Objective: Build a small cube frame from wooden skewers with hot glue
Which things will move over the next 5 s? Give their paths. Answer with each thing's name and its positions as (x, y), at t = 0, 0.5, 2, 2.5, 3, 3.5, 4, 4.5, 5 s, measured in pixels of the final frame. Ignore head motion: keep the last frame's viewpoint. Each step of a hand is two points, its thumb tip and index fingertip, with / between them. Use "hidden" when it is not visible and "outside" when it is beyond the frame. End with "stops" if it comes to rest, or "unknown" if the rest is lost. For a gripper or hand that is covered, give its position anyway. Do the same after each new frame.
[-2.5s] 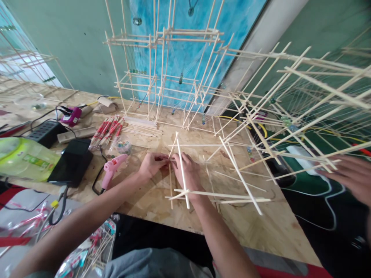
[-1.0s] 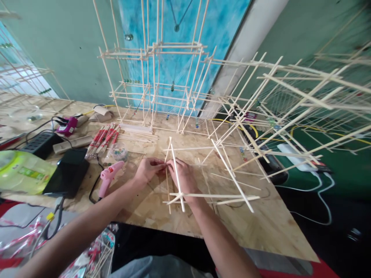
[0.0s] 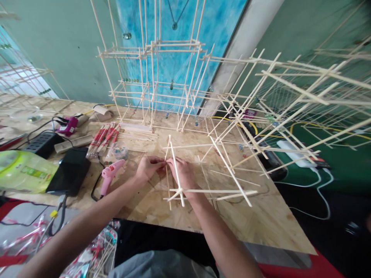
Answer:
left hand: (169, 163)/(166, 162) (170, 163)/(166, 162) (162, 165)/(166, 162) (161, 165)/(166, 162) (161, 165)/(166, 162) (163, 163)/(166, 162) (163, 164)/(165, 163) (166, 162)/(167, 161) (166, 161)/(165, 162)

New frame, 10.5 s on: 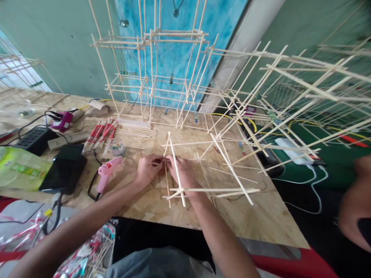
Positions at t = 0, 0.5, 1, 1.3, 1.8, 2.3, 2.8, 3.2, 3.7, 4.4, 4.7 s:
small wooden skewer cube frame: (199, 171) (198, 171) (198, 172) (197, 171) (198, 172) (197, 171) (193, 169) (190, 165) (205, 162) (199, 170) (197, 170)
left hand: (162, 162)/(165, 159) (162, 162)/(165, 159) (163, 161)/(165, 160) (163, 161)/(164, 160) (165, 161)/(164, 160) (168, 159)/(164, 161) (168, 158)/(162, 159) (163, 155)/(163, 157) (165, 174)/(161, 181) (162, 184)/(163, 184) (173, 170)/(167, 177)
right hand: (168, 162)/(165, 162) (167, 162)/(165, 161) (167, 160)/(164, 161) (167, 161)/(164, 161) (168, 160)/(164, 160) (169, 160)/(164, 160) (169, 159)/(165, 158) (190, 203)/(178, 191) (211, 194)/(201, 189) (191, 198)/(180, 193) (174, 161)/(169, 162)

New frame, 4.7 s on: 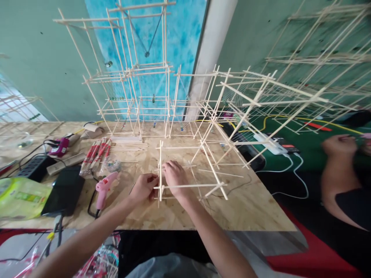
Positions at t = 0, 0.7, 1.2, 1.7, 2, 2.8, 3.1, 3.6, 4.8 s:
pink hot glue gun: (105, 185) (105, 185) (105, 185) (105, 185) (105, 185) (105, 185) (105, 185) (108, 183) (141, 174)
left hand: (164, 177)/(161, 184) (165, 178)/(162, 185) (165, 178)/(163, 184) (166, 178)/(163, 183) (166, 179)/(162, 184) (166, 179)/(162, 185) (166, 178)/(164, 184) (109, 194)/(101, 191) (144, 180)/(135, 188)
right hand: (165, 169)/(161, 170) (166, 166)/(162, 166) (166, 165)/(162, 167) (165, 166)/(162, 168) (166, 165)/(162, 166) (163, 168)/(161, 167) (163, 173)/(161, 173) (158, 182)/(160, 174) (160, 181)/(162, 172)

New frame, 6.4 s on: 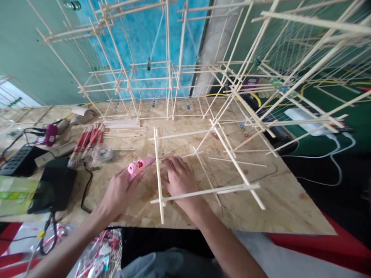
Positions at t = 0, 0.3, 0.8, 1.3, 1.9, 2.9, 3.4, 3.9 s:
pink hot glue gun: (137, 168) (137, 168) (137, 166) (137, 167) (137, 166) (102, 177) (99, 179) (99, 179)
left hand: (140, 172)/(140, 175) (140, 173)/(138, 179) (139, 172)/(135, 179) (137, 173)/(132, 181) (139, 172)/(126, 184) (105, 184)/(101, 188) (141, 196)/(144, 195) (163, 174)/(160, 183)
right hand: (161, 173)/(160, 164) (160, 173)/(160, 164) (162, 173)/(161, 164) (161, 173)/(161, 164) (160, 173)/(160, 164) (158, 174)/(160, 164) (173, 164)/(164, 161) (168, 161)/(166, 164)

